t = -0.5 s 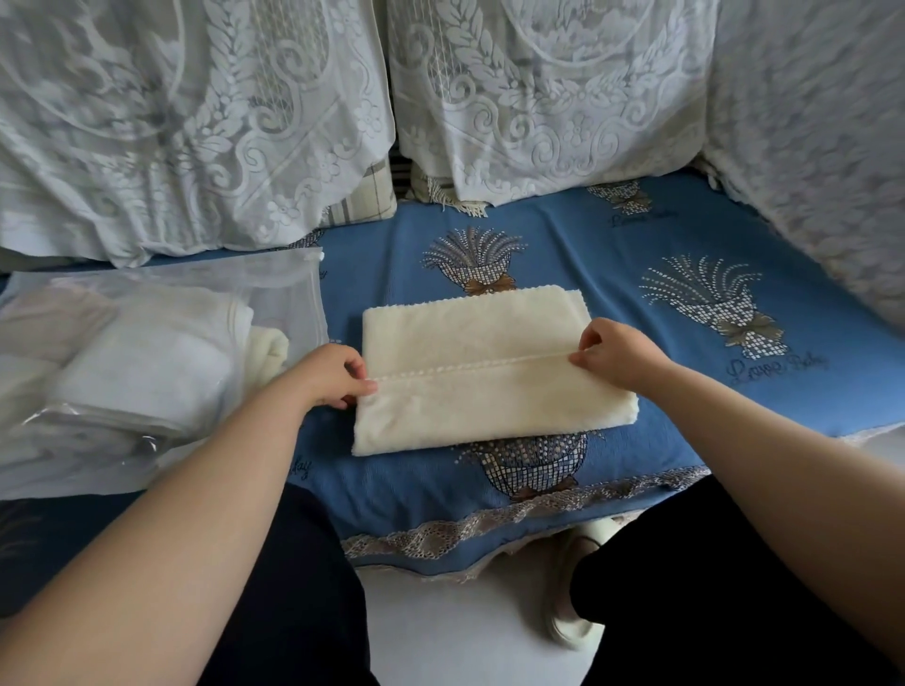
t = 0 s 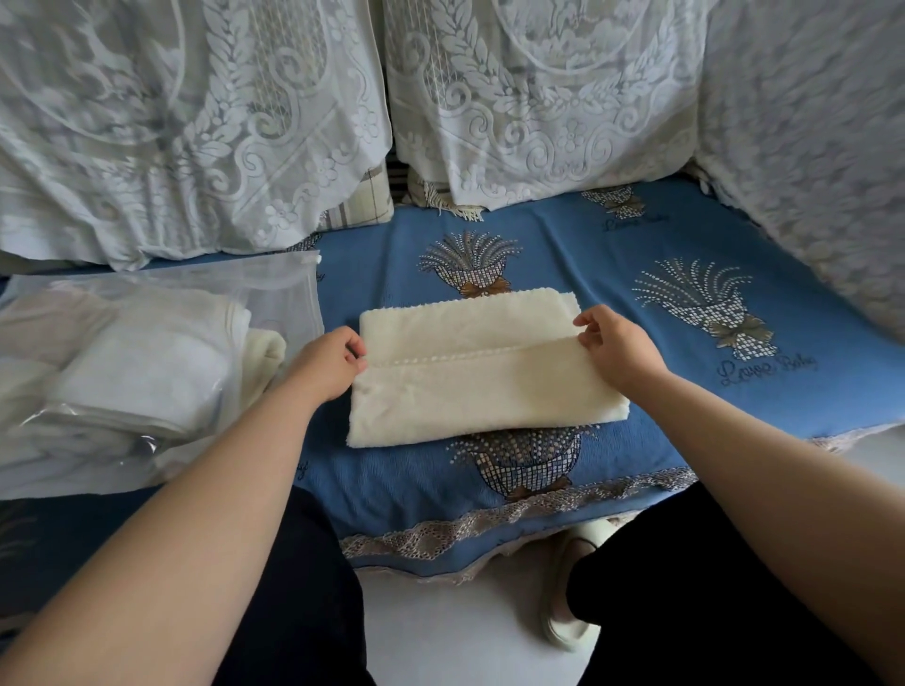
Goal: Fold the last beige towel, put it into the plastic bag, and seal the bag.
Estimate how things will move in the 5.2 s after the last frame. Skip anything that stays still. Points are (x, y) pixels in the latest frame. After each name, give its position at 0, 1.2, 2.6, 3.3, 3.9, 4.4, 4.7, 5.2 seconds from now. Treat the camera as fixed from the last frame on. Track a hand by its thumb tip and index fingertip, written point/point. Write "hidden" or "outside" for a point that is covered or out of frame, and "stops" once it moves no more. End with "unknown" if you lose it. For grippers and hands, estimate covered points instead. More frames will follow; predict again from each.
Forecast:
beige towel: (484, 368) (481, 352) (517, 343) (561, 342) (380, 345) (281, 351) (261, 377) (228, 357)
left hand: (363, 358)/(363, 354) (376, 342)/(367, 333) (468, 306)/(440, 246) (550, 356)/(527, 311) (366, 281)/(351, 291) (232, 380)/(179, 334) (230, 422)/(219, 349) (198, 399)/(183, 342)
right hand: (586, 335)/(578, 324) (585, 315)/(603, 335) (495, 329)/(493, 332) (565, 320)/(583, 309) (394, 352)/(409, 309) (315, 343)/(324, 345) (312, 370)/(328, 386) (260, 367)/(276, 376)

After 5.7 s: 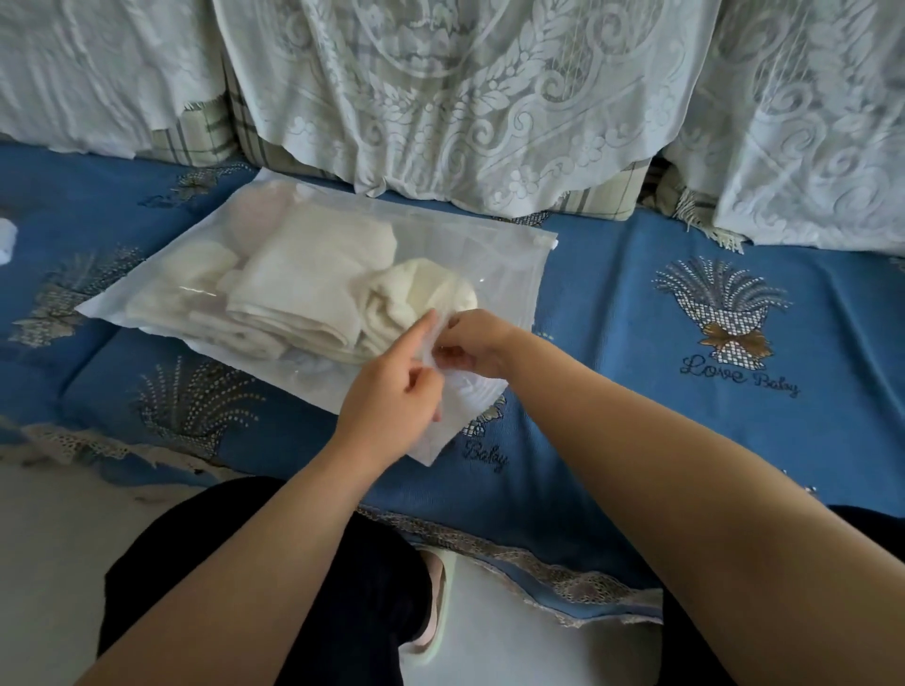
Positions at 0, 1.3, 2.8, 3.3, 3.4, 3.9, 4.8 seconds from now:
beige towel: (417, 301) (518, 322) (521, 345) (523, 347) (528, 340) (537, 325) (544, 337)
translucent plastic zip bag of towels: (328, 300) (358, 341) (356, 378) (364, 372) (365, 368) (372, 360) (364, 327)
left hand: (428, 369)/(439, 299) (633, 346)/(612, 337) (629, 239)/(609, 253) (631, 229)/(612, 242) (623, 222)/(605, 236) (627, 222)/(626, 219) (610, 299)/(600, 300)
right hand: (437, 346)/(431, 343) (649, 265)/(621, 310) (607, 251)/(606, 265) (601, 290)/(599, 298) (594, 299)/(593, 307) (587, 324)/(591, 334) (597, 356)/(602, 362)

